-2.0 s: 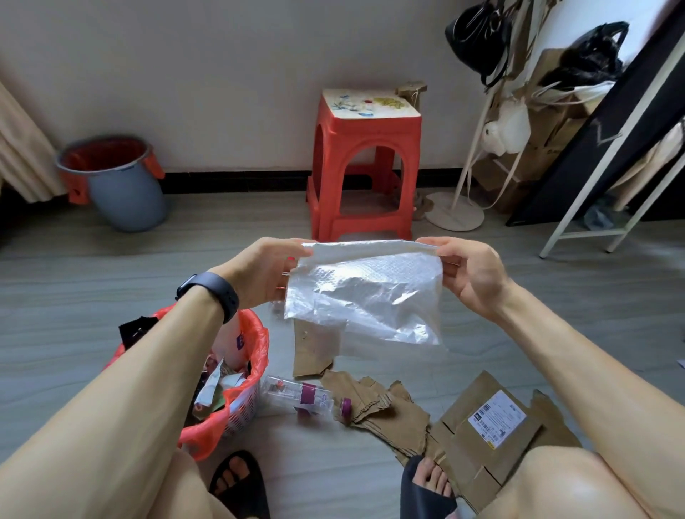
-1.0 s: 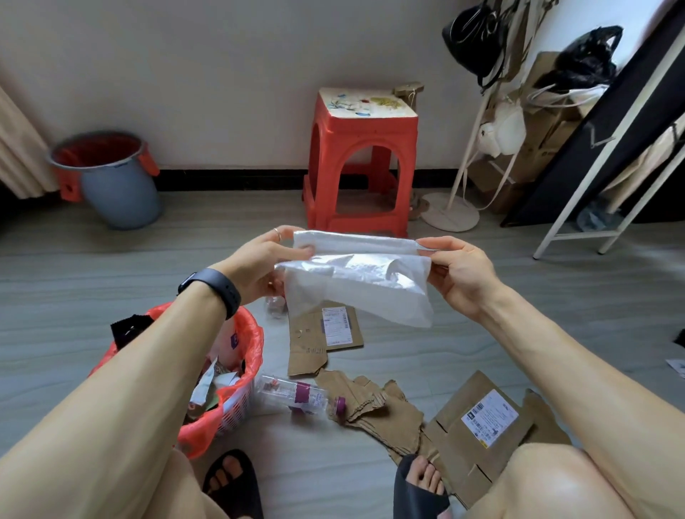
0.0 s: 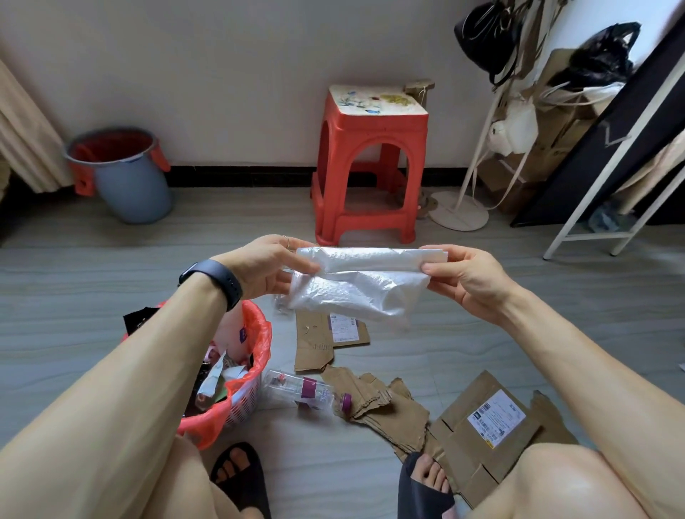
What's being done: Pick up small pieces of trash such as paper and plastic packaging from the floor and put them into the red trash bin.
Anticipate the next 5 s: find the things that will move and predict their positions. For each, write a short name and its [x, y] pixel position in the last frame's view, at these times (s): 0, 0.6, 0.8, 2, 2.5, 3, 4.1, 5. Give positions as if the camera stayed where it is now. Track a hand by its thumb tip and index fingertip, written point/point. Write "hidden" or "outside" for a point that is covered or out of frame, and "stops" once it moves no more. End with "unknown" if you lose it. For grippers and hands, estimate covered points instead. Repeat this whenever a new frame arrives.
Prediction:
translucent white plastic bag: [362, 280] [361, 266] [355, 276] [355, 263] [352, 301] [339, 300] [213, 311] [196, 310]
left hand: [319, 275]/[326, 257] [315, 258]/[326, 242] [324, 244]/[331, 256] [320, 275]/[327, 262] [319, 294]/[332, 274] [326, 286]/[342, 260] [199, 386]/[172, 344] [203, 399]/[189, 356]
right hand: [423, 270]/[419, 252] [430, 266]/[426, 253] [431, 272]/[419, 266] [407, 267]/[413, 259] [363, 288]/[367, 268] [333, 291]/[337, 268] [222, 335]/[214, 315] [217, 371]/[219, 349]

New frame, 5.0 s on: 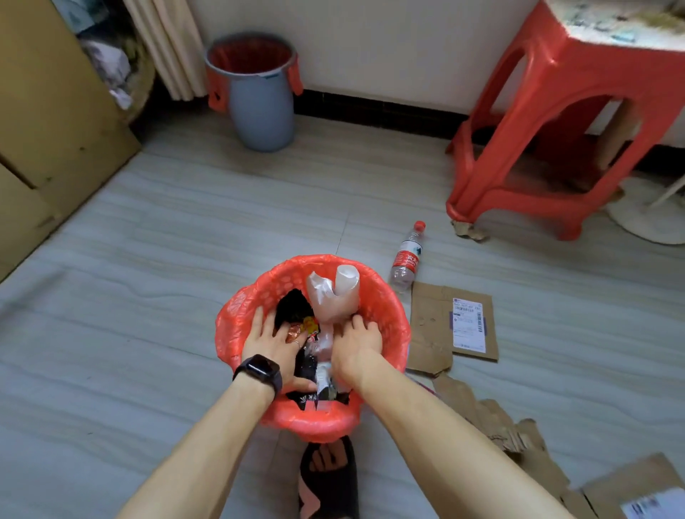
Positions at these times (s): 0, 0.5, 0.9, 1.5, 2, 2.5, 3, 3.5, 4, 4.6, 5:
left hand: [318, 383]/[307, 324] [389, 348]/[381, 313] outside outside outside outside outside outside outside outside outside
right hand: [334, 352]/[337, 324] [439, 394]/[427, 345] outside unknown

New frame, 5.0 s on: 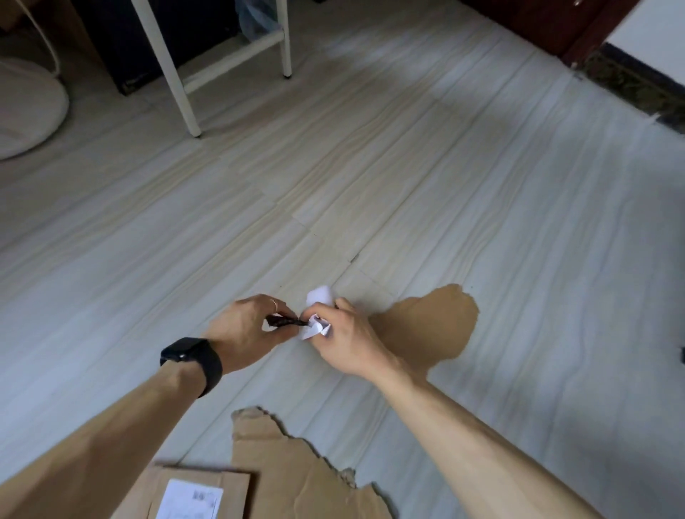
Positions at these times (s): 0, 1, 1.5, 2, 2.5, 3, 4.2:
black plastic wrapper: [284, 320] outside hidden hidden hidden hidden hidden
left hand: [301, 326]/[295, 322] outside unknown
right hand: [310, 331]/[304, 322] outside unknown

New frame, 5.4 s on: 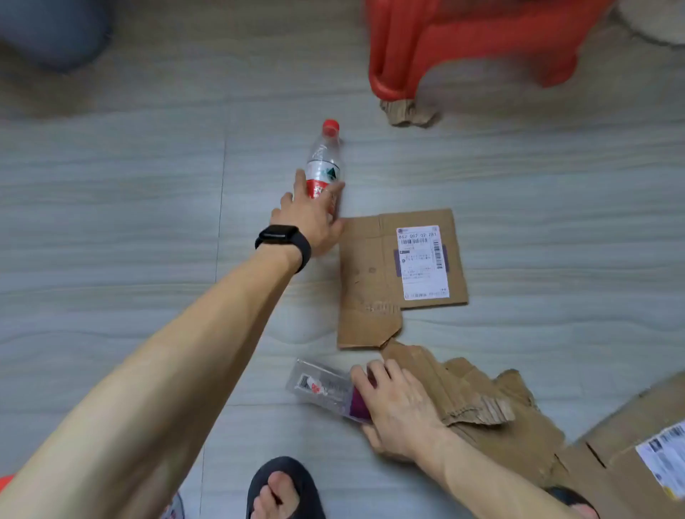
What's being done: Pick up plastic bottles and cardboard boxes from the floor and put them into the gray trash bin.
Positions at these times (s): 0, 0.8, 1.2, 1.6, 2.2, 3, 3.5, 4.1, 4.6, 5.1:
clear bottle with red cap: [322, 171] [188, 259] hidden hidden hidden outside outside stops
clear bottle with purple cap: [345, 396] [392, 372] hidden hidden hidden outside outside stops
left hand: [341, 223]/[338, 186] [94, 285]/[142, 221] unknown
right hand: [369, 440]/[364, 384] [377, 401]/[413, 360] unknown

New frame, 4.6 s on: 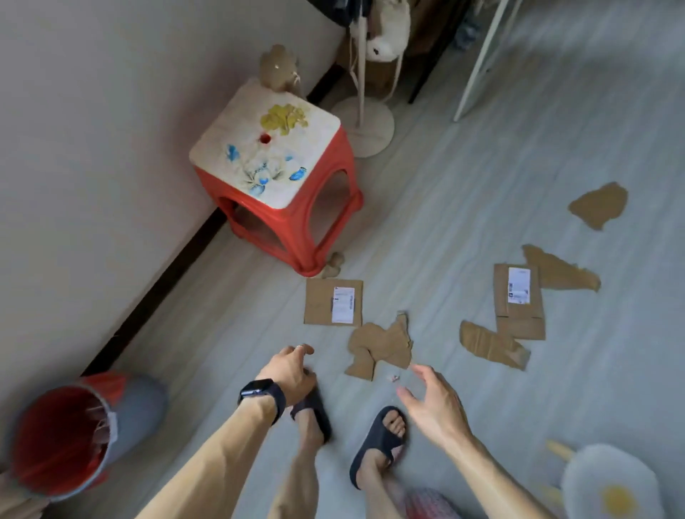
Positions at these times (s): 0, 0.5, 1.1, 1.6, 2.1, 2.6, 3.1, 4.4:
small cardboard piece with shipping label: [333, 302] [333, 302] [331, 314] [345, 322] [208, 443] [105, 500] [45, 462] [92, 433]
torn tapered cardboard scrap: [392, 340] [392, 340] [392, 346] [414, 350] [303, 396] [146, 444] [49, 428] hidden
left hand: [312, 375]/[311, 351] [336, 328]/[338, 311] [344, 305]/[338, 289] [336, 319]/[333, 316] [175, 455]/[144, 462] outside [25, 507]/[33, 508] [171, 461]/[177, 429]
right hand: [399, 389]/[409, 370] [404, 361]/[422, 354] [396, 338]/[408, 339] [425, 332]/[429, 340] [308, 387]/[316, 388] [132, 460]/[138, 458] [25, 442]/[26, 432] [215, 455]/[227, 426]

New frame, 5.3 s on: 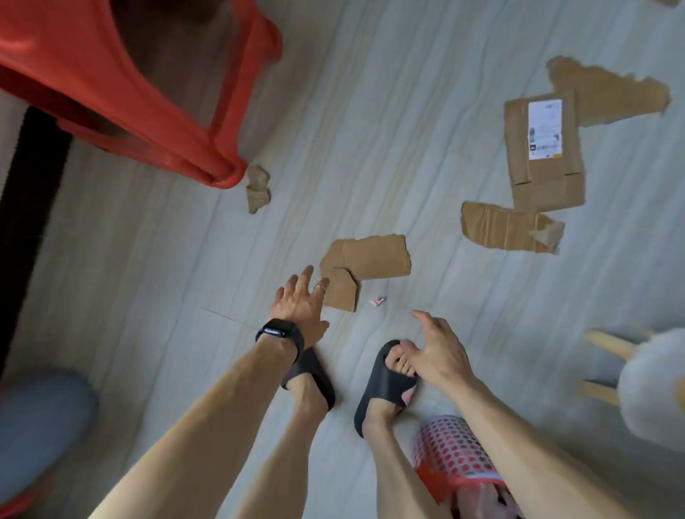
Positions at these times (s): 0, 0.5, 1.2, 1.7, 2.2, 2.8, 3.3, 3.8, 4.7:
torn folded cardboard scrap: [362, 265] [368, 263] [434, 317] [474, 365] [301, 318] outside outside outside outside
tiny red and white wrapper: [378, 302] [414, 337] [491, 412] hidden hidden hidden hidden hidden hidden
left hand: [325, 321]/[324, 275] [342, 292]/[355, 243] [418, 330]/[401, 311] [467, 392]/[435, 355] [301, 335]/[263, 335] outside outside outside outside
right hand: [405, 340]/[415, 311] [380, 311]/[377, 299] [485, 408]/[493, 407] [524, 463]/[513, 473] [373, 353]/[378, 339] outside/[50, 439] outside outside outside

